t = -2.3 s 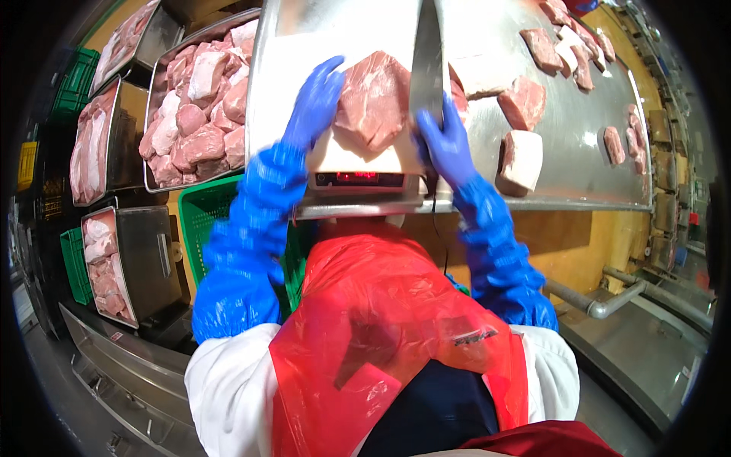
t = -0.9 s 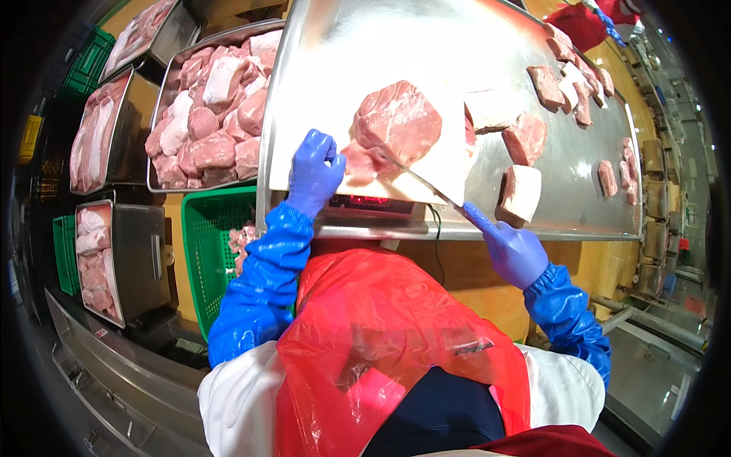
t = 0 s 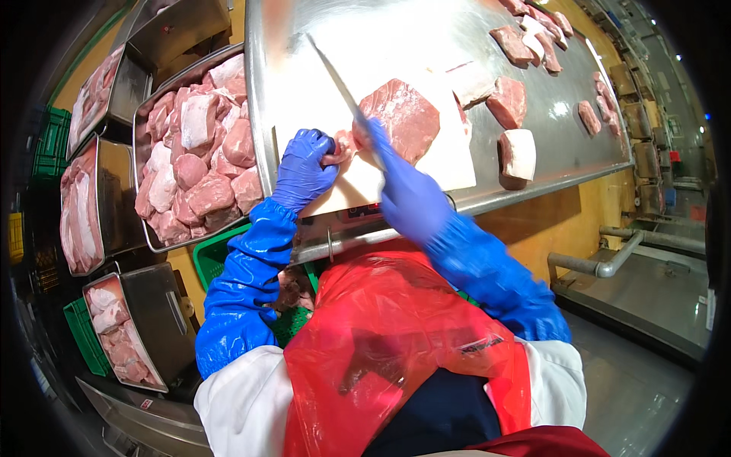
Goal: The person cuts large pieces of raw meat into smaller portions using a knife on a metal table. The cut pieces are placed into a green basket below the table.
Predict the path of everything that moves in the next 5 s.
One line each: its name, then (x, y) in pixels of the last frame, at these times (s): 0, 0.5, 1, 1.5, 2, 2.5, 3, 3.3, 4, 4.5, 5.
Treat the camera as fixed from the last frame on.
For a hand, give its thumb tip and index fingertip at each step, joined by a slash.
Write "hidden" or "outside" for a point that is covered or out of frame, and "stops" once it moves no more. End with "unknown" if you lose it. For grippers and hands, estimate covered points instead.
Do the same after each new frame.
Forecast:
large kitchen knife: (356, 112) (443, 200) (414, 105) (391, 143) (396, 157) (377, 112) (389, 83) (481, 86) (555, 129) (466, 84) (427, 106)
rounded pork chunk: (401, 120) (401, 120) (384, 125) (398, 120) (398, 120) (398, 120) (344, 119) (211, 102) hidden hidden hidden
fat-capped pork loin chunk: (517, 154) (517, 154) (517, 154) (517, 154) (517, 154) (517, 154) (517, 154) (517, 154) (535, 150) (375, 129) (390, 112)
small pork trimming: (340, 147) (241, 127) hidden hidden hidden hidden hidden hidden hidden hidden hidden
left hand: (335, 157)/(335, 150) (243, 152)/(241, 147) (354, 106)/(342, 90) (360, 181)/(359, 176) (380, 180)/(378, 180) (368, 169)/(364, 158) (326, 198)/(291, 170) (233, 114)/(207, 102) (538, 172)/(528, 128) (379, 180)/(394, 146) (388, 129)/(385, 104)
right hand: (396, 184)/(384, 127) (483, 240)/(472, 197) (420, 87)/(419, 81) (438, 185)/(420, 149) (459, 190)/(434, 163) (428, 154)/(405, 115) (376, 90)/(399, 64) (482, 112)/(479, 101) (549, 145)/(527, 129) (464, 86)/(451, 83) (427, 142)/(422, 143)

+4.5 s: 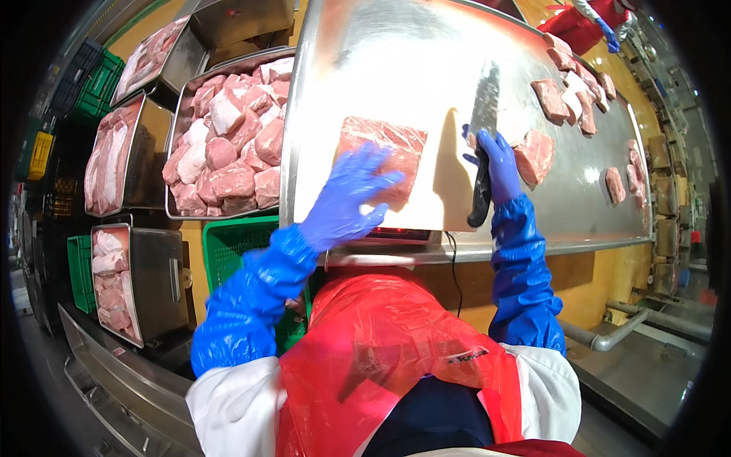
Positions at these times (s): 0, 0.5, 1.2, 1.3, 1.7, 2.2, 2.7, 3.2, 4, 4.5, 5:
large kitchen knife: (484, 128) (442, 143) (468, 193) (469, 182) (354, 152) (459, 146) (426, 208) (419, 211) (412, 156) (396, 169) (451, 181)
fat-capped pork loin chunk: (385, 157) (405, 143) (391, 153) (391, 151) (400, 144) (400, 144) (400, 144) (400, 144) (400, 144) (422, 151) (408, 141)
thin fatty pork strip: hidden hidden hidden hidden hidden (392, 189) (349, 179) (333, 162) hidden hidden hidden
left hand: (379, 206)/(399, 176) (399, 158)/(401, 134) (373, 197)/(371, 180) (374, 197)/(372, 180) (367, 203)/(366, 191) (391, 195)/(383, 191) (347, 182)/(338, 186) (320, 155)/(313, 156) (349, 164)/(343, 143) (425, 159)/(440, 138) (360, 177)/(358, 167)
right hand: (482, 129)/(471, 124) (435, 179)/(430, 178) (486, 243)/(484, 202) (481, 236)/(485, 194) (396, 207)/(381, 165) (451, 198)/(467, 162) (466, 237)/(439, 207) (458, 249)/(439, 211) (430, 207)/(434, 153) (411, 216)/(401, 182) (467, 247)/(465, 193)

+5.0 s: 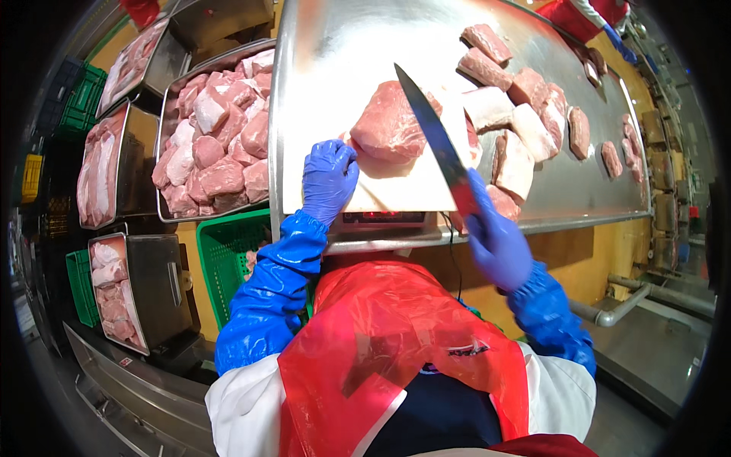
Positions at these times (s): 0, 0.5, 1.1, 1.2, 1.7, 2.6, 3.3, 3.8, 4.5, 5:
large kitchen knife: (448, 160) (406, 181) (483, 164) (475, 161) (469, 159) (444, 191) (420, 193) (379, 154) (359, 125) (435, 203)
fat-capped pork loin chunk: (394, 122) (394, 122) (394, 122) (394, 122) (385, 144) (395, 131) stops
flat pork slice: hidden hidden hidden hidden hidden (381, 171) (373, 168) (359, 157) (366, 164) (366, 168)
left hand: (355, 161)/(352, 151) (353, 163)/(349, 160) (273, 210)/(268, 204) (265, 236)/(257, 229) (377, 114)/(361, 110) (369, 171)/(366, 166) (357, 173)/(359, 169) (335, 166)/(338, 157) (353, 172)/(351, 164) (343, 167)/(341, 161)
right hand: (467, 227)/(463, 171) (441, 221)/(413, 178) (498, 214)/(499, 172) (485, 207)/(490, 166) (459, 179)/(483, 149) (483, 211)/(464, 185) (460, 227)/(436, 194) (413, 207)/(402, 158) (388, 179)/(378, 126) (488, 249)/(451, 205)

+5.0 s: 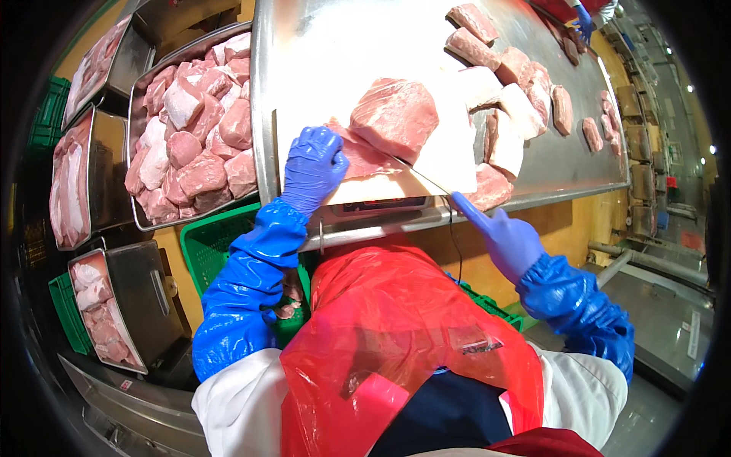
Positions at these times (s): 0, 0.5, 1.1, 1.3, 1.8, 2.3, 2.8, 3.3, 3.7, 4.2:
large kitchen knife: (439, 187) (352, 121) (477, 86) (437, 76) (386, 138) (406, 136) (336, 130) (437, 97) (360, 134) (435, 144)
fat-capped pork loin chunk: (395, 118) (395, 118) (395, 118) (387, 120) (394, 112) (394, 112) (394, 112) (376, 121) (199, 54) (199, 54)
small pork scrap: hidden hidden hidden hidden hidden (375, 155) (344, 229) hidden hidden hidden
left hand: (339, 154)/(336, 149) (352, 174)/(349, 163) (266, 211)/(244, 195) (364, 105)/(351, 87) (351, 188)/(349, 184) (378, 170)/(375, 165) (326, 226)/(318, 229) (362, 90)/(356, 79) (307, 188)/(305, 182) (360, 164)/(355, 156)
right hand: (493, 231)/(457, 190) (401, 173)/(376, 129) (480, 105)/(474, 84) (431, 85)/(432, 72) (441, 176)/(419, 147) (458, 171)/(441, 145) (397, 153)/(367, 123) (425, 110)/(427, 100) (402, 182)/(384, 142) (473, 187)/(459, 158)

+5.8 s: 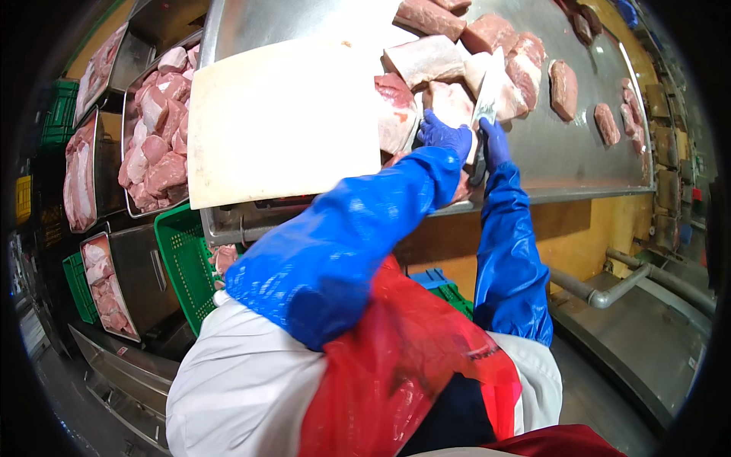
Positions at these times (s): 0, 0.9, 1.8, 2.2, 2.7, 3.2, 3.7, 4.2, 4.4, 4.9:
large kitchen knife: (485, 109) (324, 57) (250, 135) (307, 175) (371, 122) (351, 152) (258, 138) (339, 193) (221, 125) (228, 144)
rectangular pork loin slab: (450, 110) (263, 114) (256, 116) (256, 116) (256, 116) (246, 146) (251, 121) stops
small pork scrap: hidden hidden hidden hidden hidden hidden hidden hidden (244, 161) (228, 223)
left hand: (466, 128)/(428, 110) (251, 103)/(250, 86) (248, 170)/(241, 166) (252, 175)/(246, 180) (208, 238)/(205, 235) (229, 124)/(218, 96) (227, 188)/(222, 183) (239, 163)/(226, 161) (246, 167)/(237, 167) (223, 227)/(216, 232)
right hand: (481, 118)/(476, 114) (318, 86)/(324, 88) (294, 188)/(275, 132) (370, 207)/(312, 175) (390, 168)/(392, 115) (346, 197)/(368, 149) (292, 166)/(270, 124) (395, 216)/(354, 183) (277, 180)/(243, 130) (288, 175)/(247, 142)

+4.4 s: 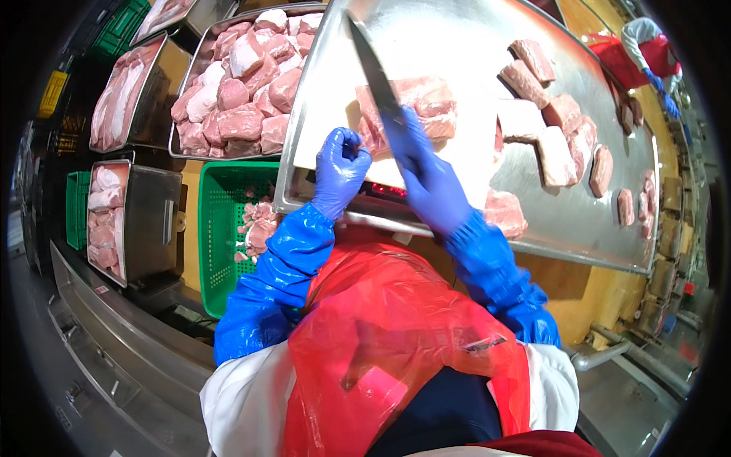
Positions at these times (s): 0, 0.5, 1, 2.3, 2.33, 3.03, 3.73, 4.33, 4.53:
large kitchen knife: (386, 101) (359, 120) (454, 108) (450, 198) (444, 189) (400, 156) (382, 136) (519, 160) (512, 160)
small pork scrap: (368, 142) (325, 193) hidden hidden hidden hidden hidden hidden hidden
thin pork trimming: hidden hidden hidden (392, 158) (392, 158) (387, 156) (367, 149) hidden hidden
left hand: (366, 148)/(359, 145) (316, 195)/(308, 197) (385, 113)/(378, 92) (353, 152)/(346, 153) (360, 158)/(352, 157) (377, 152)/(370, 150) (350, 151)/(342, 152) (327, 134)/(322, 116) (439, 90)/(436, 73)
right hand: (413, 171)/(413, 117) (405, 171)/(382, 127) (447, 113)/(469, 92) (480, 226)/(468, 190) (483, 225)/(473, 187) (431, 198)/(418, 146) (425, 194)/(404, 147) (511, 206)/(526, 172) (492, 186)/(506, 162)

